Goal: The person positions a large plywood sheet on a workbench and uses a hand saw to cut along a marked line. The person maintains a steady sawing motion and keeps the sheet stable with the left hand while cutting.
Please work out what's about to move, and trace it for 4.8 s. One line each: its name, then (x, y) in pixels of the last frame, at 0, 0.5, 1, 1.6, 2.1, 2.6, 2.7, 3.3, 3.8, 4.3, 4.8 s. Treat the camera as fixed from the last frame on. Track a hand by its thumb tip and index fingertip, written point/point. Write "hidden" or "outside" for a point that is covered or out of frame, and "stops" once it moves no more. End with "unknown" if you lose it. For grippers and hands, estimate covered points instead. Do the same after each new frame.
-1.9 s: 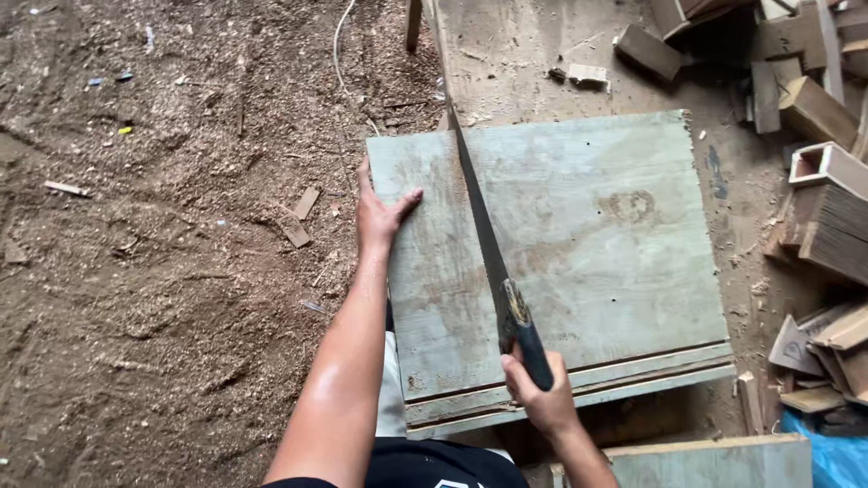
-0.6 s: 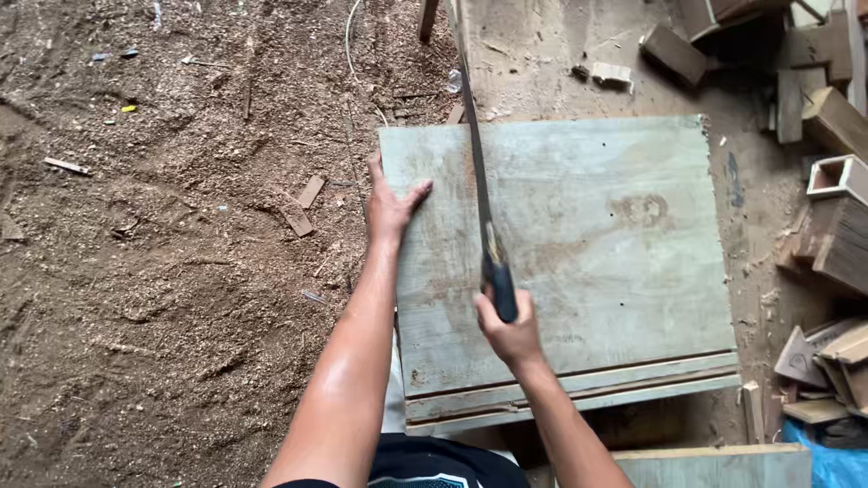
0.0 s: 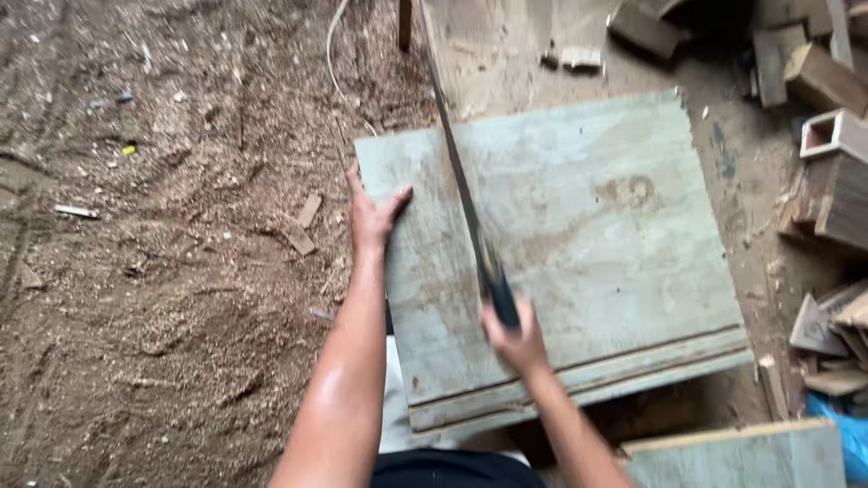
hand saw with dark handle: (479, 237) (482, 282) (484, 277) (468, 200) (474, 221) (477, 238) (482, 257) (467, 201) (455, 179) (465, 191) (479, 251)
right hand: (487, 305)/(491, 319) (483, 343)/(492, 358) (484, 342)/(492, 356) (478, 292)/(487, 309) (486, 313)/(497, 332) (484, 299)/(491, 314) (486, 332)/(496, 349) (476, 281)/(484, 300) (471, 263)/(479, 282) (480, 275)/(485, 298) (487, 319)/(496, 336)

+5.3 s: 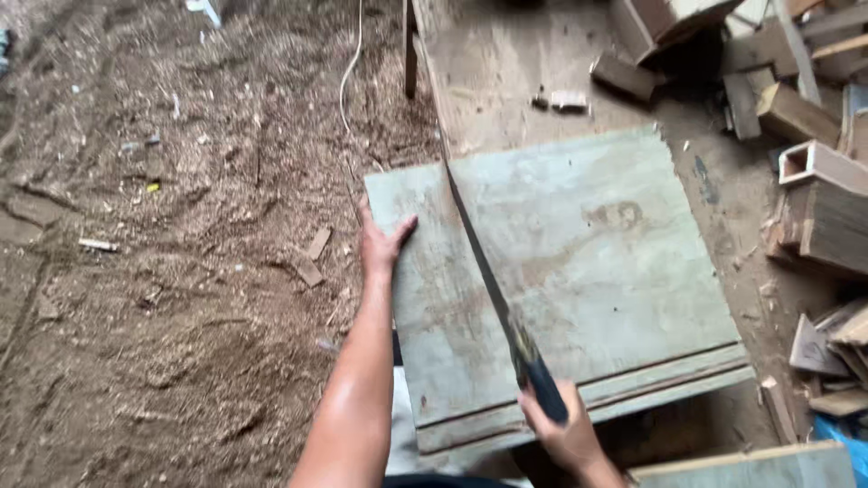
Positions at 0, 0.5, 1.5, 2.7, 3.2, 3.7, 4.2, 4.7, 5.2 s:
hand saw with dark handle: (503, 306) (497, 291) (475, 180) (647, 256) (604, 243) (588, 253) (544, 259) (526, 261) (524, 256)
left hand: (412, 210)/(366, 184) (410, 208)/(363, 180) (421, 225)/(363, 195) (462, 225)/(478, 201) (448, 222)/(492, 218) (429, 163)/(423, 156) (435, 318)/(426, 287) (429, 303)/(412, 287) (442, 289)/(414, 275)
right hand: (508, 374)/(513, 388) (507, 346)/(513, 350) (484, 229)/(491, 243) (633, 326)/(630, 342) (600, 317)/(601, 341) (585, 338)/(590, 356) (556, 323)/(560, 339) (539, 326)/(546, 343) (525, 322)/(536, 339)

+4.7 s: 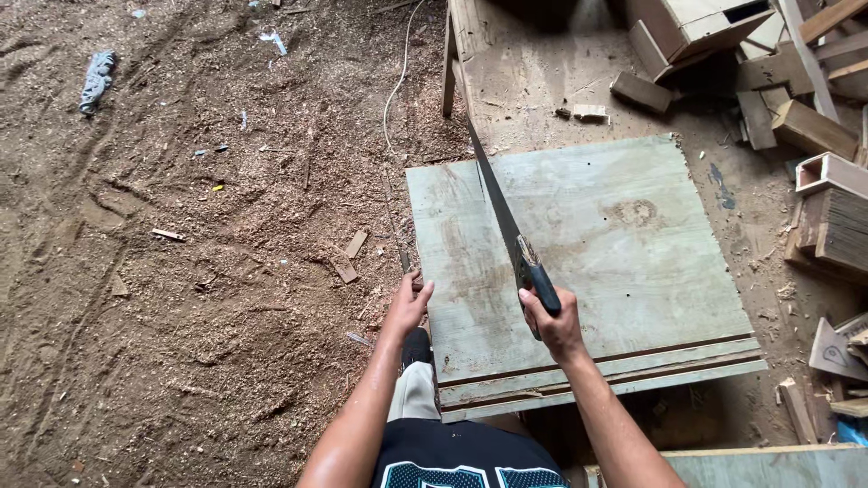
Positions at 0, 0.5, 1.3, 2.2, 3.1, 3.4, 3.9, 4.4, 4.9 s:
hand saw with dark handle: (513, 236) (509, 228) (493, 197) (498, 209) (501, 220) (496, 215) (491, 211) (511, 252) (514, 241)
left hand: (432, 285)/(418, 273) (444, 275)/(421, 263) (436, 234)/(423, 232) (447, 233)/(420, 225) stops
right hand: (522, 294)/(529, 311) (509, 286)/(518, 303) (509, 240)/(521, 257) (510, 255)/(521, 270) (517, 273)/(527, 293) (510, 272)/(519, 287) (499, 257)/(508, 272) (531, 300)/(538, 322) (527, 287)/(535, 307)

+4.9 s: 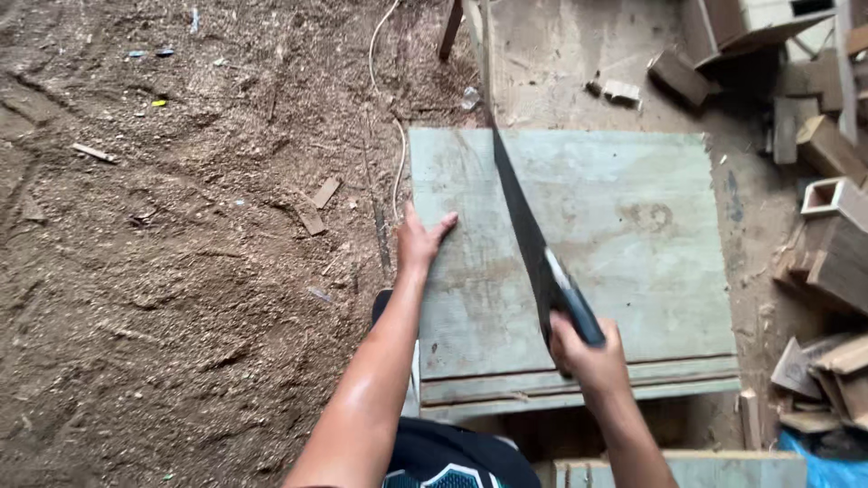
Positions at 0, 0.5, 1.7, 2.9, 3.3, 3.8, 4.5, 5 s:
hand saw with dark handle: (533, 247) (529, 230) (520, 199) (508, 256) (533, 269) (514, 189) (528, 236) (525, 217)
right hand: (542, 301)/(551, 324) (546, 293)/(553, 315) (530, 269)/(538, 288) (512, 345)/(523, 355) (555, 354)/(561, 364) (531, 257)/(539, 281) (536, 294)/(541, 317) (530, 266)/(531, 285)

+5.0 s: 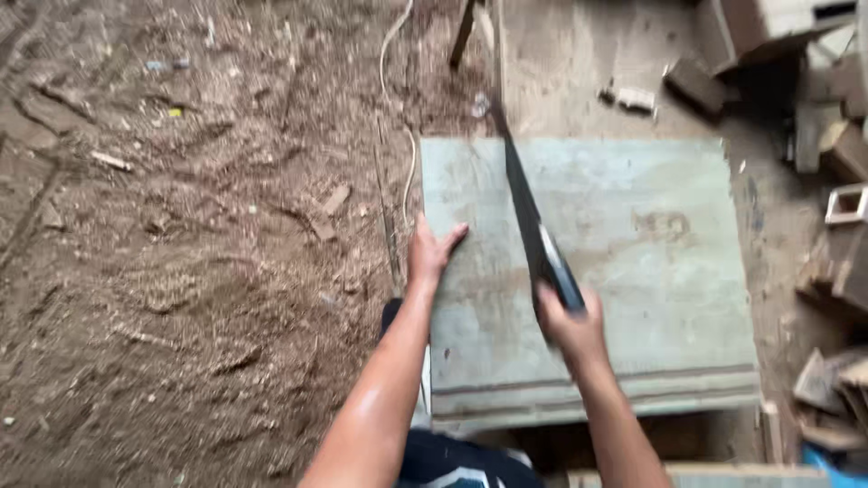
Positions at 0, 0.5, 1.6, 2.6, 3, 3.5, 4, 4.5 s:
hand saw with dark handle: (530, 224) (515, 184) (517, 213) (541, 267) (531, 230) (528, 218) (532, 245) (534, 290)
right hand: (535, 273)/(536, 293) (531, 258)/(539, 280) (535, 285)/(545, 301) (557, 333)/(566, 348) (553, 298)/(562, 319) (549, 286)/(559, 305) (547, 317)/(557, 334) (555, 352)/(565, 375)

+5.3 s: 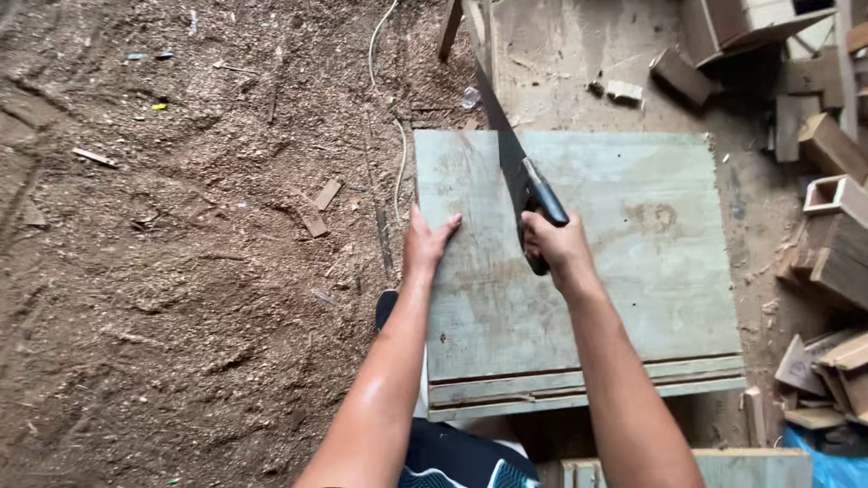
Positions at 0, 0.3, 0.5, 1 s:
hand saw with dark handle: (514, 163) (534, 256) (510, 170) (509, 176)
right hand: (521, 231)/(529, 247) (548, 326)/(552, 340) (523, 230)/(530, 246) (517, 233)/(528, 251)

